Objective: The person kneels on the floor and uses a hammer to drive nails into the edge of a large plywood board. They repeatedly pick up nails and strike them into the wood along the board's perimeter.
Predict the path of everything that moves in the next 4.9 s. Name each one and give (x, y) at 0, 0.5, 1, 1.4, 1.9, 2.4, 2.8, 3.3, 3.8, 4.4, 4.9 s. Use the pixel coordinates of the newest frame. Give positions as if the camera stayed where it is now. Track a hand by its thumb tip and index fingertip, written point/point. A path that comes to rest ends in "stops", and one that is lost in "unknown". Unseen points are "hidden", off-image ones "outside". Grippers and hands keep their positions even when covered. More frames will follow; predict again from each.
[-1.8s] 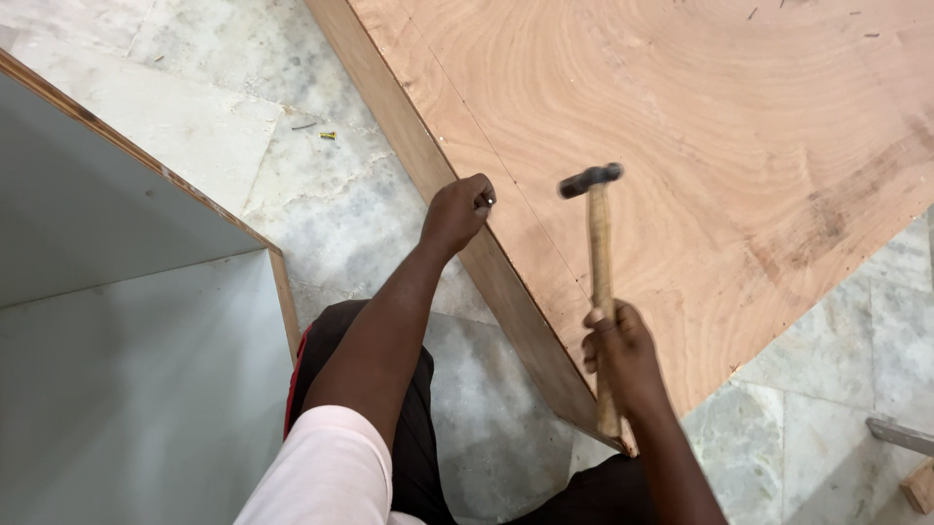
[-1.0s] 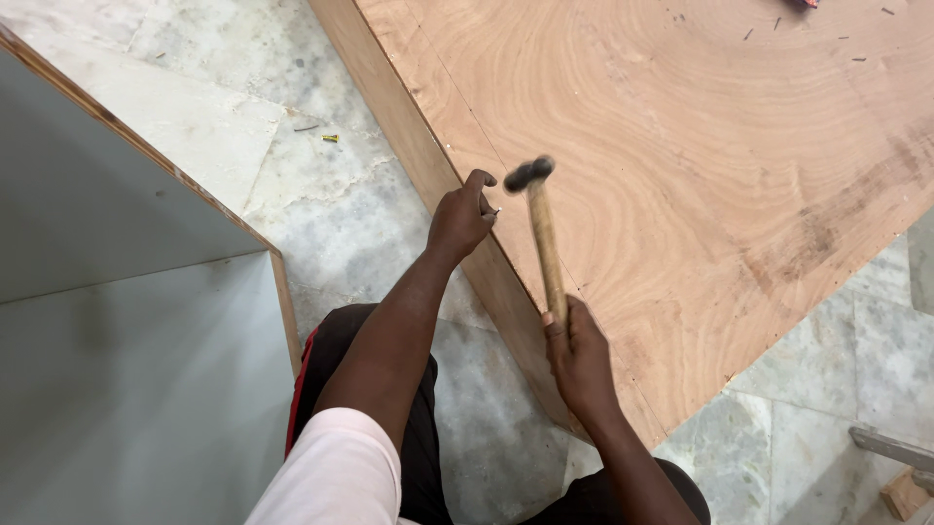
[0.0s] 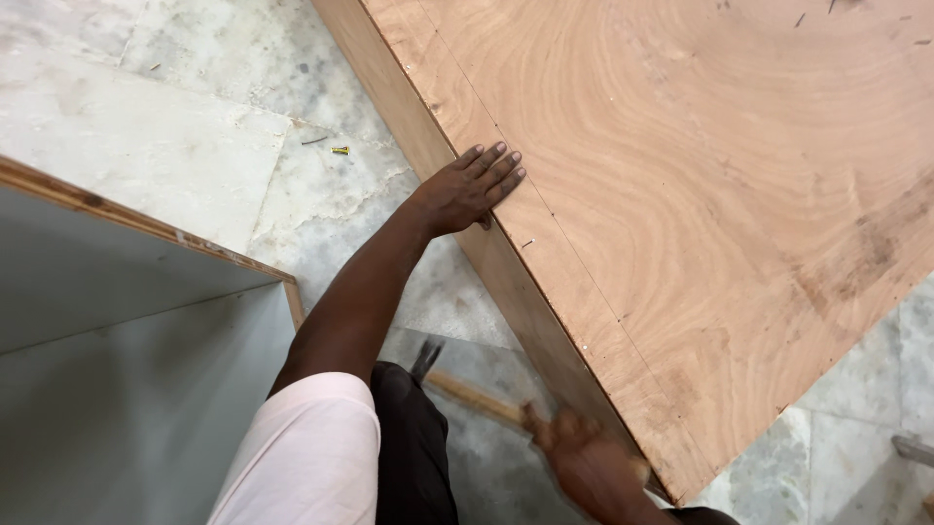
ball-peen hammer with wooden handle: (489, 404) (508, 361) (441, 406) (473, 385) (524, 359) (590, 320) (665, 289) (685, 279) (623, 296) (833, 265) (777, 259)
left hand: (490, 225)/(518, 169) (484, 225)/(512, 169) (485, 183)/(517, 166) (486, 186)/(518, 168) (484, 223)/(513, 169) (496, 244)/(514, 169) (496, 245)/(515, 169) stops
right hand: (559, 431)/(548, 392) (547, 416)/(546, 372) (511, 442)/(501, 398) (512, 441)/(512, 397) (547, 428)/(555, 407) (594, 402)/(588, 390) (655, 397)/(653, 378) (677, 386)/(679, 373) (622, 392)/(634, 373) (662, 401)/(665, 384) (678, 395)/(681, 375)

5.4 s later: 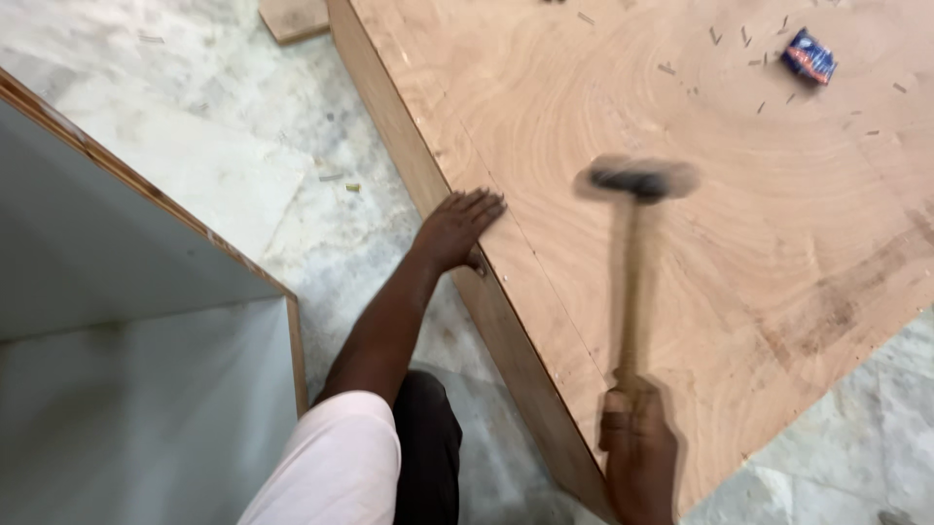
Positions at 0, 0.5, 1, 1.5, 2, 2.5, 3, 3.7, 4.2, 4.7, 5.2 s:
ball-peen hammer with wooden handle: (635, 299) (552, 330) (635, 319) (659, 293) (707, 217) (716, 158) (722, 155) (720, 157) (668, 105) (654, 123) (600, 134)
small steel nail: (667, 70) (667, 70) (667, 70) (667, 70) (667, 70) (667, 70) (667, 70) (656, 55) (647, 44) outside outside
left hand: (479, 277)/(502, 201) (476, 274)/(500, 199) (483, 281)/(502, 202) (556, 233)/(542, 183) (578, 211)/(563, 166) (578, 201)/(565, 160) (662, 71)/(664, 66) (633, 48)/(638, 42) (640, 42)/(644, 40) outside outside
right hand: (616, 394)/(617, 386) (550, 405)/(562, 402) (631, 368)/(654, 360) (664, 330)/(689, 316) (719, 254)/(743, 239) (716, 186)/(749, 177) (729, 170)/(754, 166) (729, 167)/(755, 165) (637, 96)/(665, 110) (612, 125)/(640, 133) (568, 141)/(589, 140)

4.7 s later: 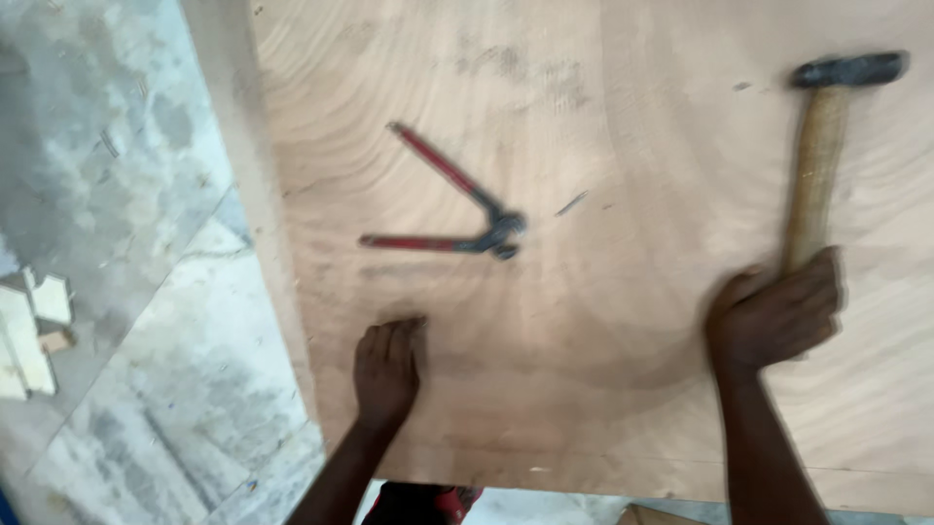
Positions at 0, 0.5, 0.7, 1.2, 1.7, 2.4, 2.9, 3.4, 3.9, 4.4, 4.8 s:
ball-peen hammer with wooden handle: (811, 190) (742, 265) (649, 322) (405, 492) (379, 500) (377, 524) (269, 522) (263, 494) (274, 498) (269, 508) (259, 516)
small steel nail: (420, 318) (392, 354) (381, 369) (272, 364) (293, 358) (284, 368) (284, 373) (287, 369) stops
left hand: (410, 336)/(414, 316) (380, 364)/(383, 355) (374, 370)/(373, 364) (266, 373)/(271, 364) (290, 366)/(295, 361) (285, 372)/(289, 369) (283, 374)/(285, 373) (283, 370)/(284, 371) (292, 365)/(291, 359) (319, 434)/(301, 376) (317, 438)/(290, 383)
right hand: (767, 272)/(828, 259) (710, 302)/(743, 293) (616, 368)/(640, 362) (387, 523)/(421, 507) outside/(391, 516) outside outside outside outside outside outside

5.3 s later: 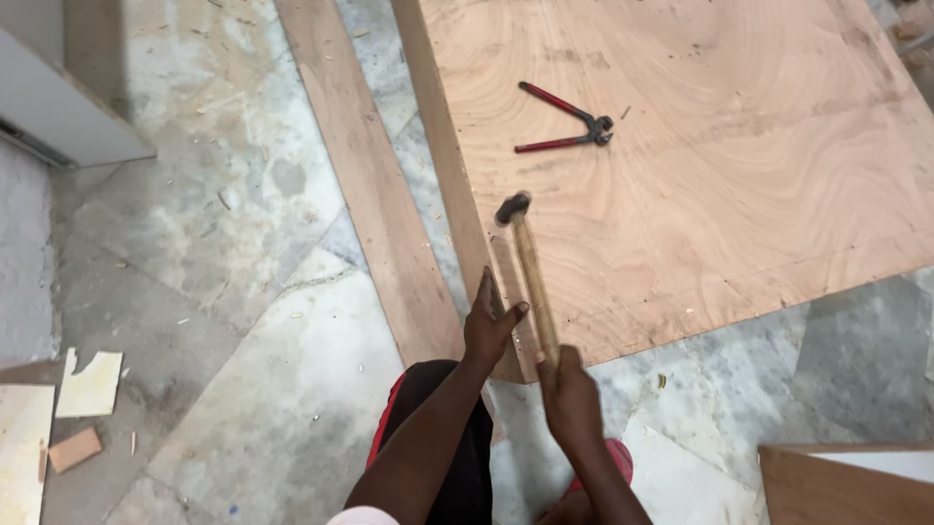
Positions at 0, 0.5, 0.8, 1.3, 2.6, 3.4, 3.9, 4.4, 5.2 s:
ball-peen hammer with wooden handle: (536, 295) (531, 296) (844, 372) (890, 395) (527, 292) (578, 238) (558, 199) (560, 199) (541, 206)
small steel nail: (625, 112) (625, 112) (625, 112) (625, 112) (625, 112) (625, 112) hidden hidden (448, 77)
left hand: (527, 304)/(484, 268) (528, 307)/(484, 269) (525, 307)/(479, 271) (524, 307)/(480, 269) (485, 314)/(489, 297) (401, 130)/(401, 112) (615, 100)/(633, 102) (583, 79)/(586, 81) (447, 82)/(451, 82)
right hand: (540, 349)/(551, 350) (537, 360)/(551, 361) (616, 370)/(605, 361) (672, 361)/(659, 359) (538, 359)/(556, 368) (541, 252)/(560, 264) (533, 208)/(548, 197) (534, 204)/(551, 193) (506, 221)/(533, 207)

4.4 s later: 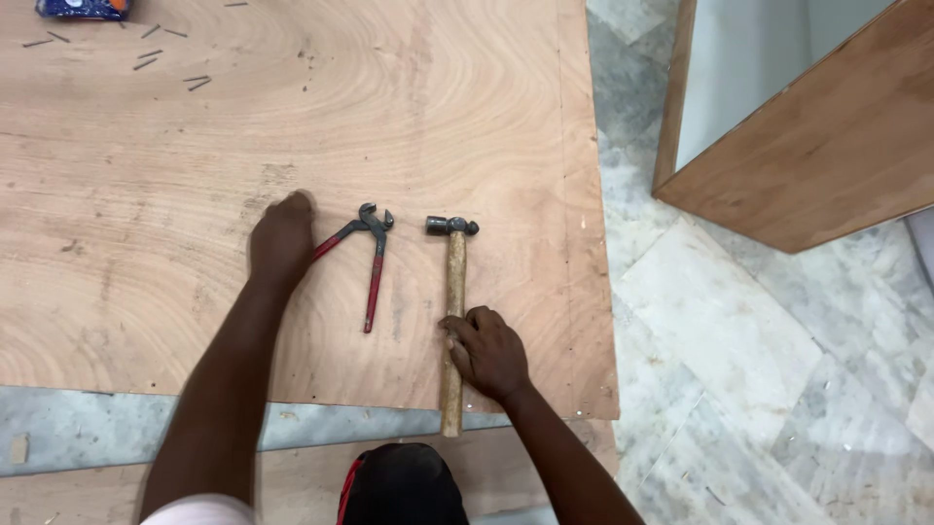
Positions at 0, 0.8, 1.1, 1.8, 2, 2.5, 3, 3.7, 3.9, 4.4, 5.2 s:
ball-peen hammer with wooden handle: (455, 314) (458, 340) (486, 325) (484, 330) (483, 330) (479, 356) (495, 346) (492, 348) (493, 349) (481, 361) (416, 421)
small steel nail: hidden (236, 397) (284, 388) (290, 391) (289, 393) (292, 393) (303, 390) (320, 395) stops
left hand: (304, 213)/(305, 208) (244, 401)/(244, 395) (289, 393)/(290, 388) (286, 396)/(296, 393) (286, 396)/(294, 392) (289, 393)/(295, 389) (307, 391)/(312, 388) (318, 394)/(325, 392) (318, 391)/(324, 389) (318, 395)/(323, 390) (326, 394)/(324, 391)
right hand: (449, 344)/(446, 321) (457, 382)/(456, 348) (493, 356)/(493, 318) (490, 360)/(488, 327) (489, 360)/(486, 327) (494, 402)/(476, 407) (520, 380)/(503, 385) (513, 384)/(498, 384) (511, 394)/(494, 370) (492, 413)/(492, 394) (476, 491)/(475, 448)

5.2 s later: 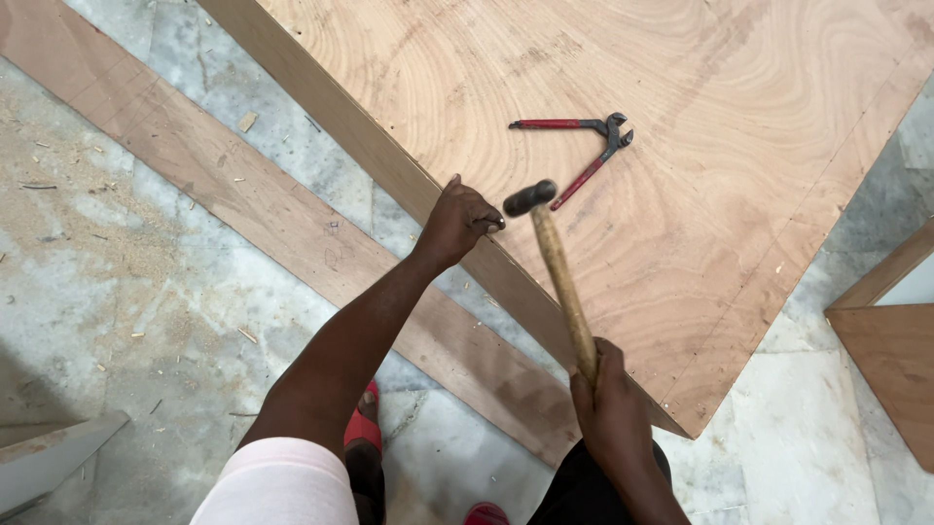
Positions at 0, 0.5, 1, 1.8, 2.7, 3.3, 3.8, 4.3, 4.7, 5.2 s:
ball-peen hammer with wooden handle: (565, 289) (560, 295) (560, 290) (550, 295) (890, 274) (735, 262) (876, 347) (905, 391) (548, 288) (626, 239)
left hand: (496, 226)/(497, 223) (494, 227)/(494, 223) (421, 172)/(419, 140) (401, 175)/(420, 140) (401, 172)/(418, 140) (399, 174)/(418, 144) (399, 171)/(417, 139) (400, 170)/(416, 138) (402, 170)/(417, 140) (410, 166)/(409, 166)
right hand: (575, 374)/(595, 344) (568, 375)/(585, 345) (563, 376)/(581, 351) (564, 366)/(576, 347) (696, 328)/(718, 312) (619, 343)/(630, 338) (660, 338)/(673, 323) (747, 349)/(730, 349) (551, 362)/(572, 336) (595, 284)/(597, 290)

